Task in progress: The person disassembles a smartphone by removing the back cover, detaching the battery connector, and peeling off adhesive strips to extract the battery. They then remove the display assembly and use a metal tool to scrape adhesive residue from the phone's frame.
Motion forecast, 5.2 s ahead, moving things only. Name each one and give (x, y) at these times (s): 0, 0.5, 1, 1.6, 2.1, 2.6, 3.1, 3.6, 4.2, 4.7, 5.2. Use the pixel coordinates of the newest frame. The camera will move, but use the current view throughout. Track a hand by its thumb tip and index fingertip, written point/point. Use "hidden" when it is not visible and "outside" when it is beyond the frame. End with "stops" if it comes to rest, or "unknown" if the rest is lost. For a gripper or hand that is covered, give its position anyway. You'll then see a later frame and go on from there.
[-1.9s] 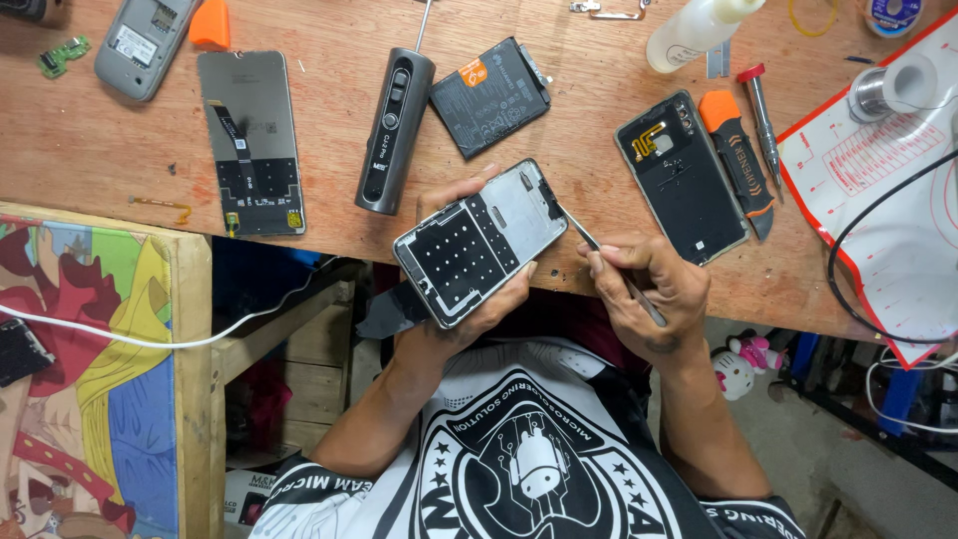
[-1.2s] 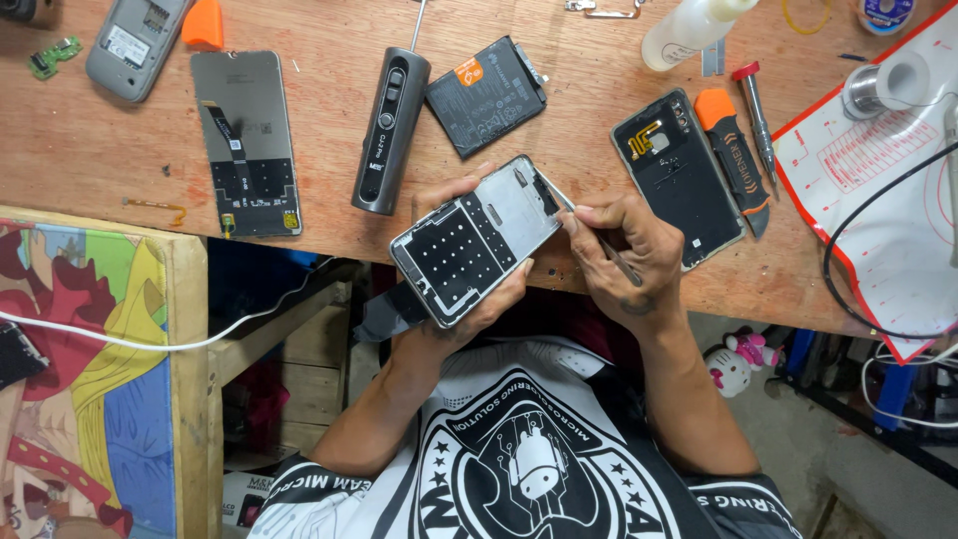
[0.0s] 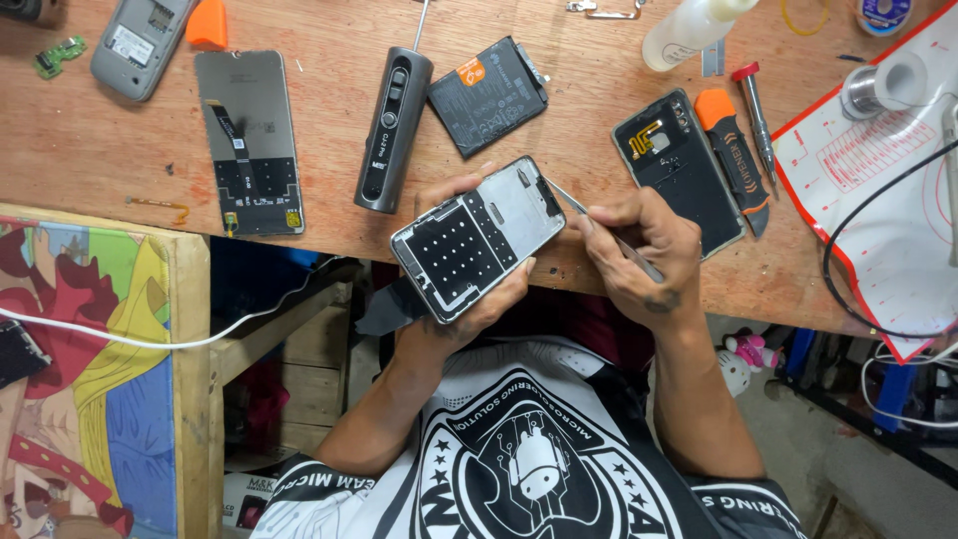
metal tweezers: (606, 231) (610, 248) (598, 247) (598, 249) (613, 271) (612, 288) (603, 287) (581, 297) (588, 293) (584, 270) (589, 269)
right hand: (582, 218)/(595, 217) (590, 233)/(601, 234) (579, 240)/(592, 236) (585, 239)/(597, 235) (602, 256)/(607, 250) (598, 276)/(605, 272) (586, 273)/(597, 271) (570, 281)/(583, 292) (570, 272)/(581, 279) (572, 252)/(581, 259) (575, 245)/(586, 252)

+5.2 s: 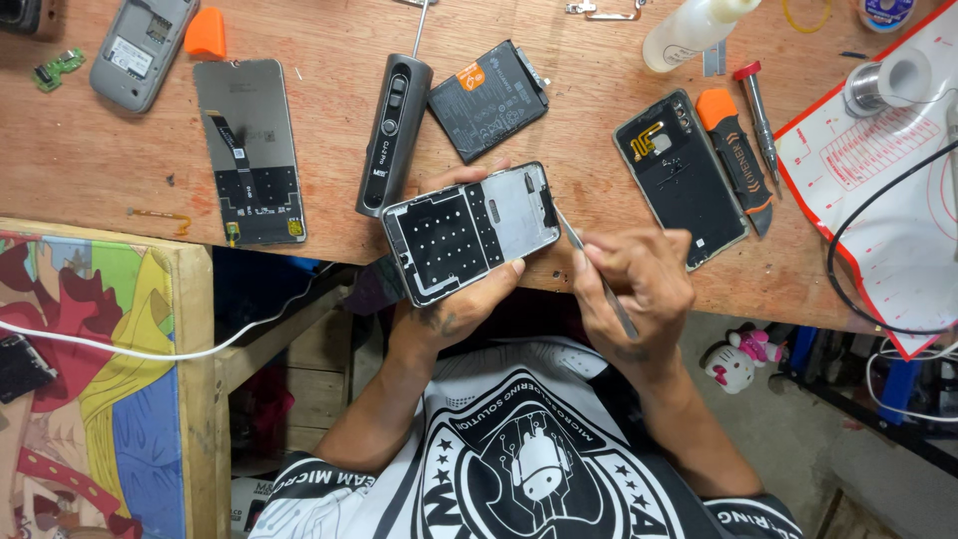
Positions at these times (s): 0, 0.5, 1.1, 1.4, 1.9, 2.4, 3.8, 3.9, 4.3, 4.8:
black and silver phone frame: (472, 234) (471, 234) (472, 237) (470, 231) (481, 202) (482, 187) (484, 189) stops
metal tweezers: (594, 273) (583, 238) (585, 244) (604, 240) (606, 296) (600, 302) (594, 292) (590, 284) (605, 267) (589, 245)
left hand: (519, 263)/(484, 178) (518, 263)/(484, 177) (518, 268)/(486, 181) (508, 268)/(489, 174) (518, 214)/(518, 194) (508, 180)/(491, 178) (509, 187)/(496, 181) (509, 188)/(497, 180) (513, 196)/(506, 186) (512, 208)/(499, 171)
right hand: (579, 249)/(591, 256) (569, 222)/(578, 228) (572, 228)/(582, 229) (584, 230)/(591, 221) (592, 278)/(603, 283) (585, 284)/(598, 296) (579, 277)/(590, 282) (573, 272)/(585, 275) (590, 262)/(602, 255) (558, 237)/(557, 226)

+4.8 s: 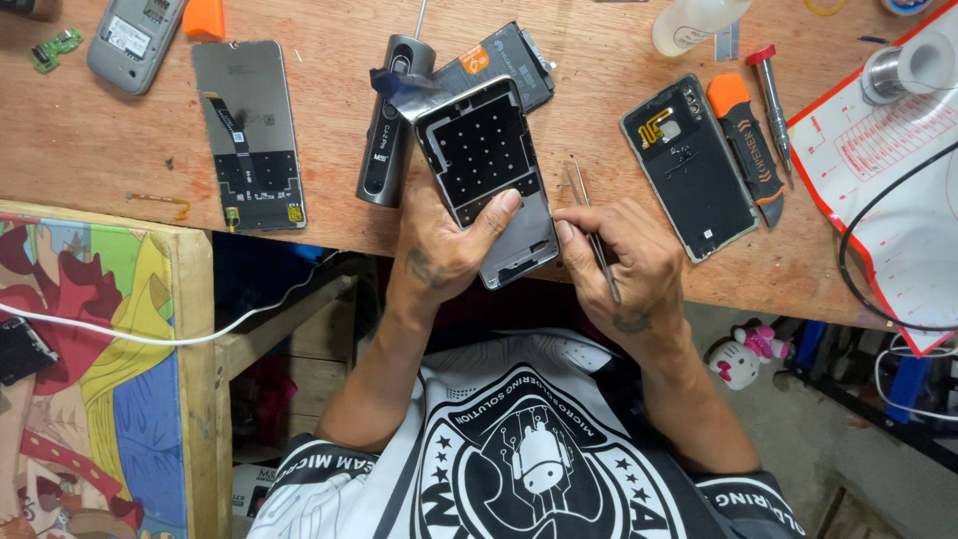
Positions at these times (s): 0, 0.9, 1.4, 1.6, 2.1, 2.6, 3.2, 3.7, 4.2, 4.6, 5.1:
black and silver phone frame: (488, 183) (505, 213) (550, 227) (541, 220) (515, 208) stops
metal tweezers: (594, 234) (669, 241) (662, 273) (682, 275) (624, 275) (592, 283) (592, 282) (586, 278) (588, 276) (585, 283) (587, 288)
left hand: (516, 195)/(503, 157) (515, 210)/(530, 184) (549, 223)/(577, 191) (542, 207)/(561, 175) (516, 193)/(501, 171) (509, 184)/(501, 166) (513, 187)/(511, 168) (512, 187)/(508, 167) (517, 187)/(477, 133) stops
right hand: (563, 225)/(562, 213) (734, 244)/(645, 213) (664, 253)/(614, 254) (713, 263)/(640, 262) (601, 276)/(601, 234) (580, 259)/(586, 257) (580, 257)/(586, 254) (576, 252)/(582, 250) (575, 253)/(590, 249) (572, 256)/(587, 264) (572, 259)/(588, 268)

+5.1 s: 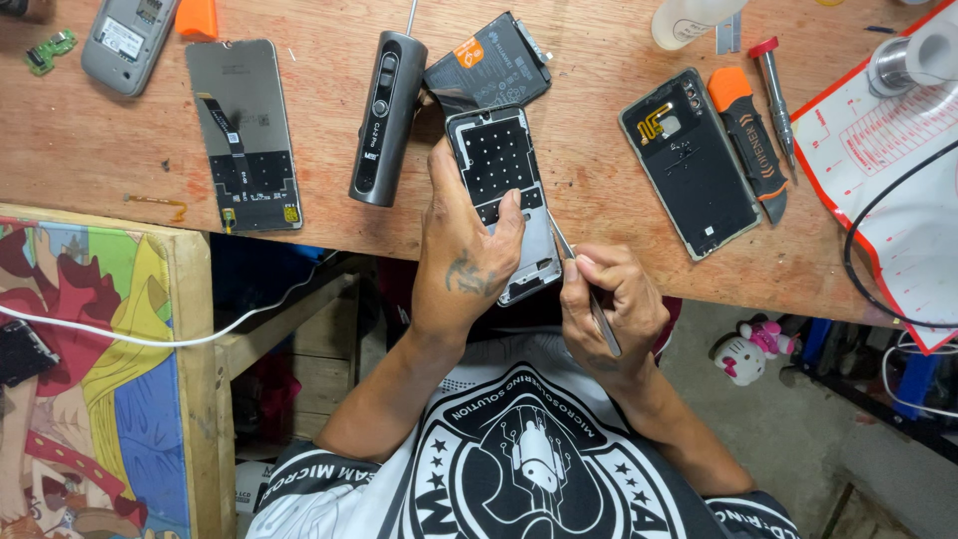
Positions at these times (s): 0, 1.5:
metal tweezers: (585, 287) (577, 261)
right hand: (570, 257)/(586, 266) (564, 239)/(579, 245)

